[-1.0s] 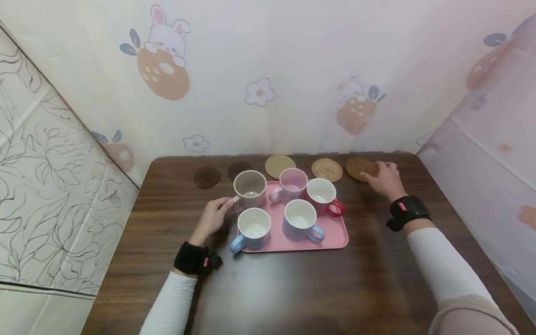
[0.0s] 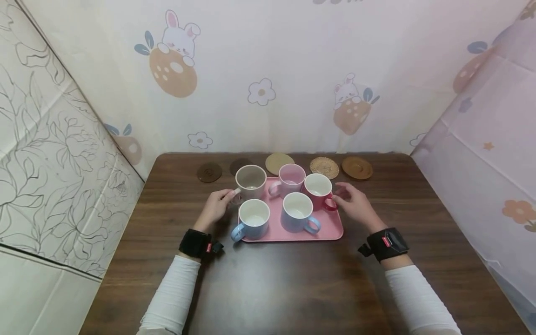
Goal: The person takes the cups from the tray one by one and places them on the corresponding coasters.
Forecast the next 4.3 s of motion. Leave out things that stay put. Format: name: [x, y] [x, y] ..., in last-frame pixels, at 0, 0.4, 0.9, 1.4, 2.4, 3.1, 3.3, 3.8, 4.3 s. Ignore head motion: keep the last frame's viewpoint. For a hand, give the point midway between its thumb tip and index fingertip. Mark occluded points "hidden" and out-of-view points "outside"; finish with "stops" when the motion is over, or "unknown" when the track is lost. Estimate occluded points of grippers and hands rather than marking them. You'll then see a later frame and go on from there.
beige mug: [250, 183] [250, 183] [250, 183] [250, 183] [251, 183] [255, 182] [250, 175] [227, 157] [209, 153]
left hand: [243, 195] [242, 194] [242, 194] [241, 194] [243, 194] [243, 193] [238, 187] [217, 168] [201, 164]

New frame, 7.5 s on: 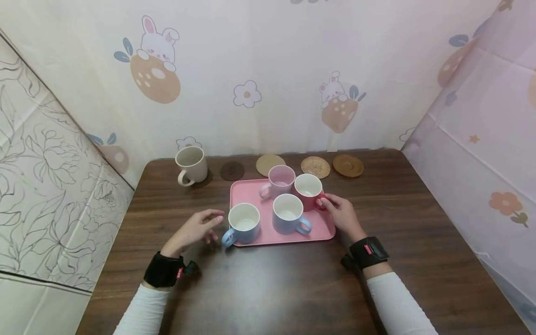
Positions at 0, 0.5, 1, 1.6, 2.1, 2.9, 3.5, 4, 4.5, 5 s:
light blue mug: [244, 222] [244, 222] [244, 222] [244, 222] [244, 221] [231, 179] [228, 158] stops
left hand: [230, 217] [236, 236] [238, 239] [237, 238] [234, 234] [222, 192] [223, 170] stops

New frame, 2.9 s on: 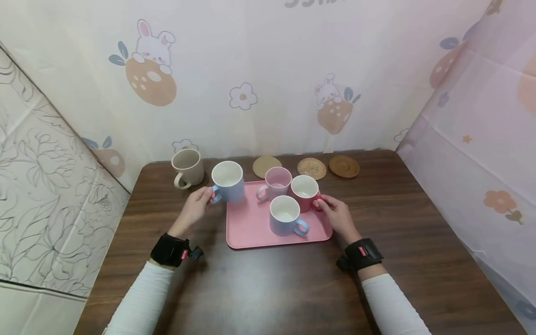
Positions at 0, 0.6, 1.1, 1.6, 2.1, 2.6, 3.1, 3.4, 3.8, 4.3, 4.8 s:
light blue mug: [228, 181] [224, 161] stops
left hand: [219, 194] [220, 172] [223, 169] [224, 171] [224, 173] [223, 171] [217, 180] [219, 183] [240, 188] [263, 192] [270, 189]

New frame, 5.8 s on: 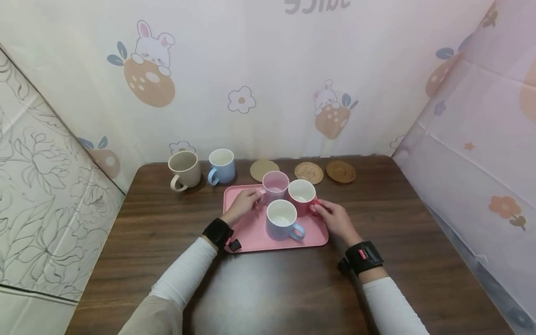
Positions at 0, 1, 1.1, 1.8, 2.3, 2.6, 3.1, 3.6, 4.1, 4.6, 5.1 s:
pink mug: [275, 187] [266, 174] [266, 170] [264, 159] stops
left hand: [269, 197] [260, 183] [260, 178] [263, 168] [262, 167] [264, 167] [263, 167] [257, 166] [249, 177] [234, 197] [232, 211]

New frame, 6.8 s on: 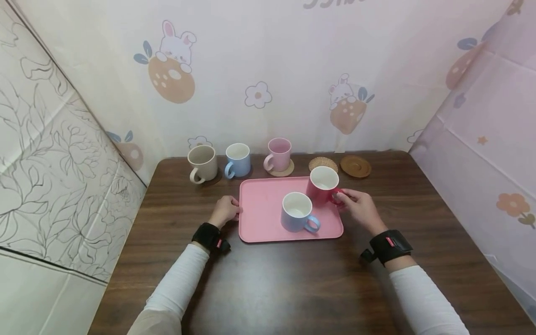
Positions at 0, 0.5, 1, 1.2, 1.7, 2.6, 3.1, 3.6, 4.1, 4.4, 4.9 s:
red mug: [322, 185] [334, 165] [333, 153] [330, 152] stops
right hand: [345, 194] [357, 172] [354, 159] [349, 158] [344, 161] [345, 162] [363, 155] [353, 168] [329, 199] [322, 212] [319, 219]

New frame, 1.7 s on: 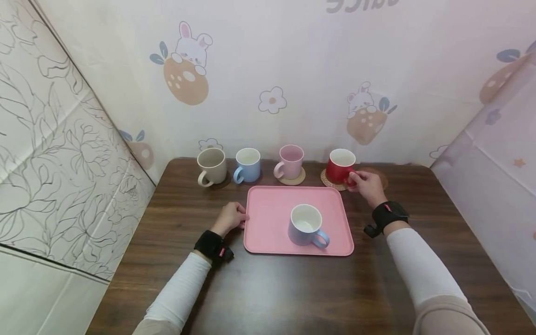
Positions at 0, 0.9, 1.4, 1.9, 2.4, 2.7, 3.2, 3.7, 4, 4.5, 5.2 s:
periwinkle blue mug: [306, 225] [306, 225] [306, 225] [306, 225] [306, 225] [306, 225] [306, 225] [305, 225] [305, 224] [309, 224] [361, 200]
right hand: [359, 173] [361, 174] [380, 168] [369, 182] [341, 214] [332, 227] [328, 234] [327, 237] [327, 237] [332, 236] [386, 212]

